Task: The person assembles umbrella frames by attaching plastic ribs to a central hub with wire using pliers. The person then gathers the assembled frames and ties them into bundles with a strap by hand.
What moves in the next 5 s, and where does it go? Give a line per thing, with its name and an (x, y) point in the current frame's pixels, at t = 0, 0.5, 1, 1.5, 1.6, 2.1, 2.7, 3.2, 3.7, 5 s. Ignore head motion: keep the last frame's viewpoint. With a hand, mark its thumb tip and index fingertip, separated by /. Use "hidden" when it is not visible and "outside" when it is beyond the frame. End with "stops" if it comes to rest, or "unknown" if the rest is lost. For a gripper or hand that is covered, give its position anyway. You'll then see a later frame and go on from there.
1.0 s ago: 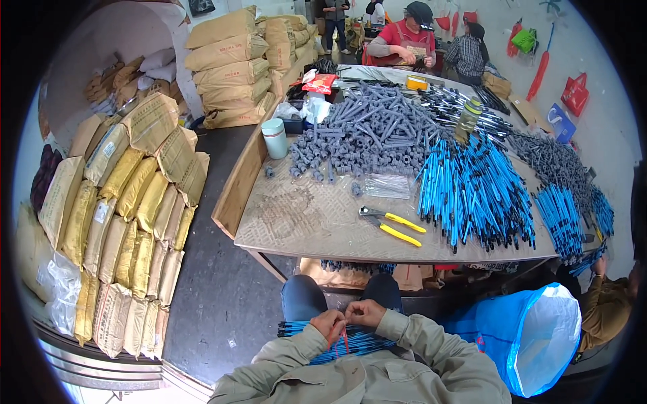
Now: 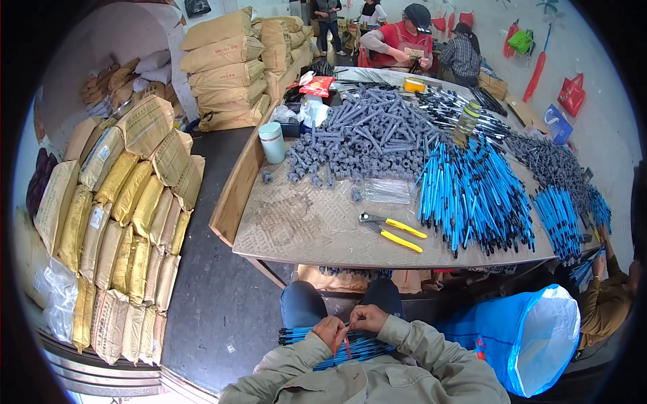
bundle of blue umbrella frames: (340, 346) (340, 346) (340, 346) (340, 346) (340, 346) (336, 345) (339, 330) (329, 329) (400, 334) hidden
red tying strap: (346, 338) (347, 339) (346, 332) (347, 328) (345, 334) (341, 338) (353, 329) (353, 331) (407, 343) hidden
left hand: (345, 330)/(341, 328) (344, 337)/(341, 334) (348, 324)/(346, 325) (352, 342)/(351, 343) (342, 355)/(341, 350) (327, 377)/(328, 367) (325, 356)/(330, 348) (335, 344)/(336, 329) (382, 338)/(379, 331) (390, 341)/(398, 329)
right hand: (352, 328)/(353, 326) (350, 322)/(353, 321) (350, 322)/(352, 319) (351, 325)/(350, 316) (352, 339)/(347, 320) (357, 358)/(336, 327) (361, 340)/(340, 304) (361, 343)/(341, 306) (406, 357)/(416, 320) (415, 281)/(420, 273)

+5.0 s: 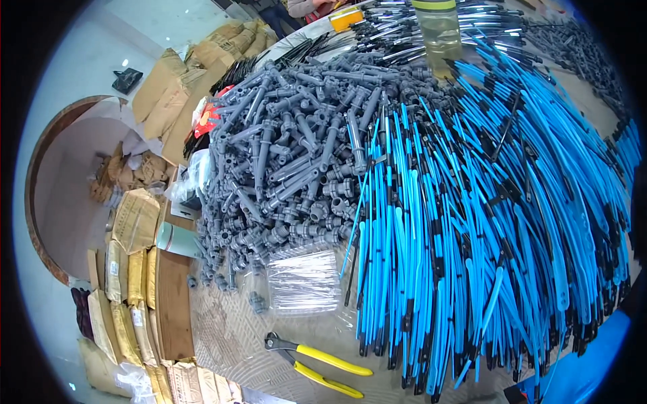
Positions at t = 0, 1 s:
left hand: (407, 402)/(418, 386) outside/(435, 396)
right hand: (452, 302)/(460, 289) (453, 378)/(455, 372)

